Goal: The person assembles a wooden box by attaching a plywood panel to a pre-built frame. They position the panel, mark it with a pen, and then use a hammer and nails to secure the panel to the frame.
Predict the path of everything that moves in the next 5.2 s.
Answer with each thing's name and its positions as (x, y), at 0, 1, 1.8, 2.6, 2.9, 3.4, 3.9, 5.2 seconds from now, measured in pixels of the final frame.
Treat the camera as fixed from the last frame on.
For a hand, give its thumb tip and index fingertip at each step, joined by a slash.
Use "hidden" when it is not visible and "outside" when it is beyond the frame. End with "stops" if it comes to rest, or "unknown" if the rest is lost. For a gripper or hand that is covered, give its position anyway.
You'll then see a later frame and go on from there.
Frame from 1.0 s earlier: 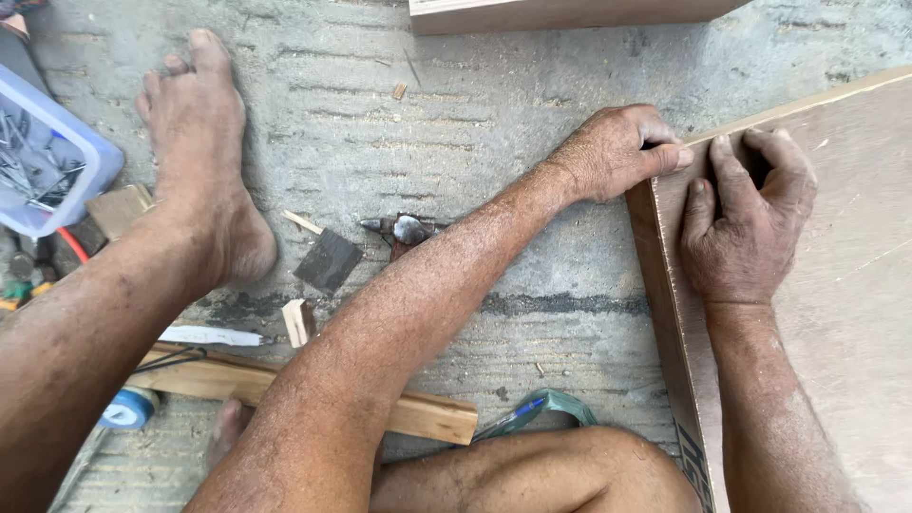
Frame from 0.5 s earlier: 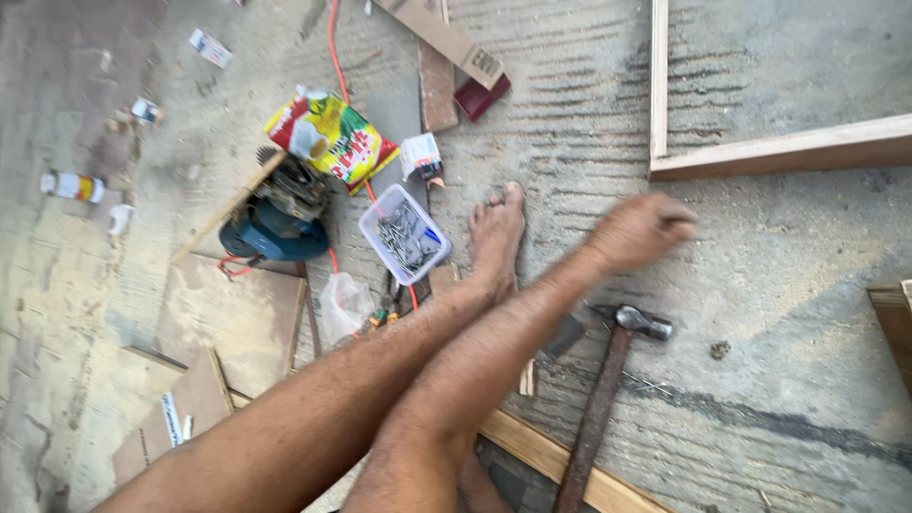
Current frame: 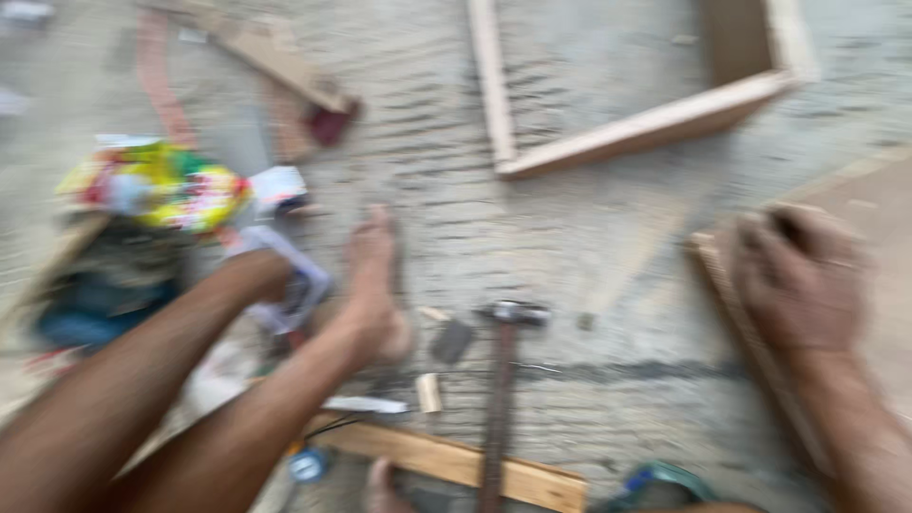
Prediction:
hammer with brown wooden handle: (500, 392) (500, 392) (500, 392) (500, 392) (506, 395) (605, 234) (625, 250) (602, 271)
steel nail: hidden hidden (688, 312) (712, 281) (725, 267) (734, 265) (733, 267) (765, 259)
left hand: (380, 226)/(384, 225) (414, 242)/(410, 230) (663, 316)/(665, 309) (652, 303)/(639, 287) (525, 413)/(491, 377) (610, 263)/(596, 222) (610, 288)/(613, 238) (607, 307)/(588, 264)
right hand: (765, 261)/(766, 233) (744, 250)/(746, 233) (733, 270)/(731, 256) (713, 281)/(722, 275) (726, 269)/(734, 271) (735, 266)/(744, 272) (732, 264)/(740, 269) (760, 267)/(757, 264)

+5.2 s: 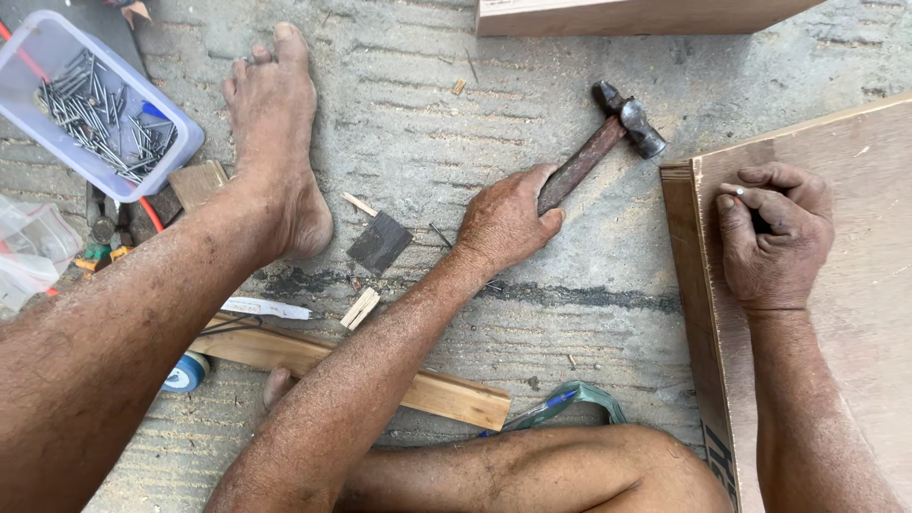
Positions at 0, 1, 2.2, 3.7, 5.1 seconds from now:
hammer with brown wooden handle: (567, 177) (607, 226) (655, 241) (679, 273) (378, 330)
steel nail: (734, 190) (713, 196) (701, 195) hidden hidden
left hand: (559, 219)/(547, 167) (571, 282)/(570, 221) (598, 281)/(587, 224) (588, 319)/(590, 253) (548, 282)/(533, 271)
right hand: (725, 197)/(725, 193) (711, 202)/(712, 208) (705, 203)/(706, 209) (741, 226)/(802, 180) (719, 222)/(784, 184)

